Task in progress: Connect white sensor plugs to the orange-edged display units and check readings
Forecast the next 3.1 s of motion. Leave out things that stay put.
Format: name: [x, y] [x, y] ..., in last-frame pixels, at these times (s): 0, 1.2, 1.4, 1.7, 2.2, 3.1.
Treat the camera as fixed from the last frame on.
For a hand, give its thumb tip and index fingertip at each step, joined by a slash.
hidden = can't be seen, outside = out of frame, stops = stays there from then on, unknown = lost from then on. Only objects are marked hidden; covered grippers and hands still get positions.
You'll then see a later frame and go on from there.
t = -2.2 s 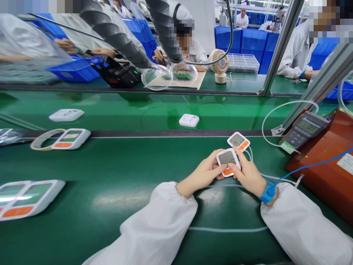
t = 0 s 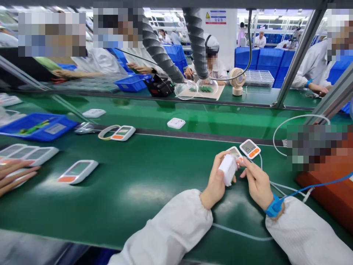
translucent white tube with plug: [245, 166] [239, 175] [240, 175] stops
left hand: [217, 172]/[227, 156] [226, 168]/[234, 164] [226, 168]/[234, 164] [225, 169]/[234, 164] [229, 170]/[237, 164] [230, 170]/[240, 164]
right hand: [248, 170]/[240, 159] [237, 177]/[236, 182] [237, 179]/[236, 183] [238, 179]/[237, 182] [238, 179]/[238, 184] [237, 181]/[238, 188]

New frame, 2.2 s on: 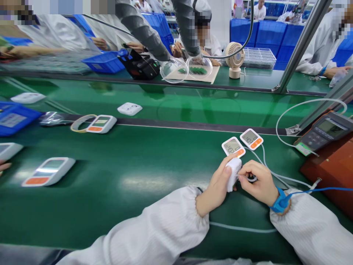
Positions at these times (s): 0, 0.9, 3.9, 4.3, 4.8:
left hand: [230, 166]/[238, 157] [231, 166]/[241, 156] [243, 185]/[242, 152] [241, 181]/[241, 152] [241, 181]/[241, 152]

